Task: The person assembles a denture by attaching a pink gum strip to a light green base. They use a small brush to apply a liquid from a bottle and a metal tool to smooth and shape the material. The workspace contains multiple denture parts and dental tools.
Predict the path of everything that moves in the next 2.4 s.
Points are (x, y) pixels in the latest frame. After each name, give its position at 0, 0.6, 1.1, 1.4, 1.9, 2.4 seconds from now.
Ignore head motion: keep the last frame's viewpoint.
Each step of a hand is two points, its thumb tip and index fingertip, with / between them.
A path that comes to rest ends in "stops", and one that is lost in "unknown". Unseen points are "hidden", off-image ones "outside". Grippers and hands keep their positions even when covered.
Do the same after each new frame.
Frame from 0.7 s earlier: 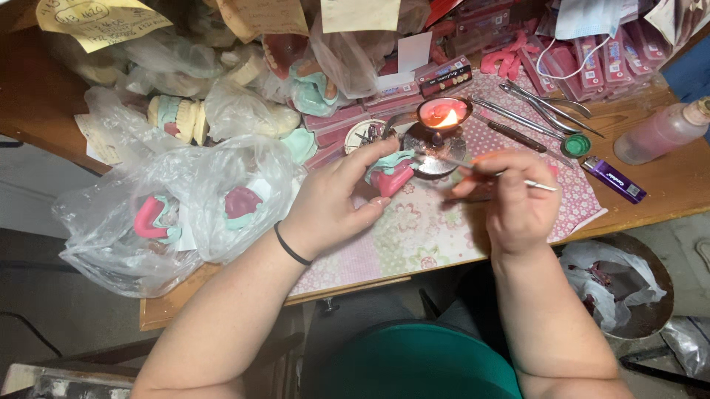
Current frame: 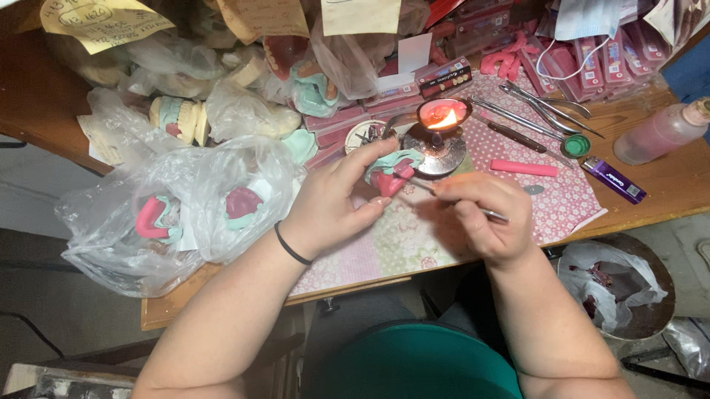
light green denture model with pink wax rim: (392, 173) (392, 170) (390, 167) (388, 162) (363, 152) (362, 151)
thin metal wax spatula: (453, 197) (450, 208) (453, 205) (489, 196) (484, 155) (483, 189)
left hand: (387, 202)/(391, 146) (388, 201)/(387, 144) (390, 197)/(382, 141) (385, 195)/(377, 136) (374, 183)/(337, 131) (370, 182)/(335, 124)
right hand: (458, 204)/(440, 194) (455, 222)/(431, 205) (462, 218)/(438, 203) (494, 197)/(458, 191) (514, 109)/(499, 129) (521, 139)/(502, 156)

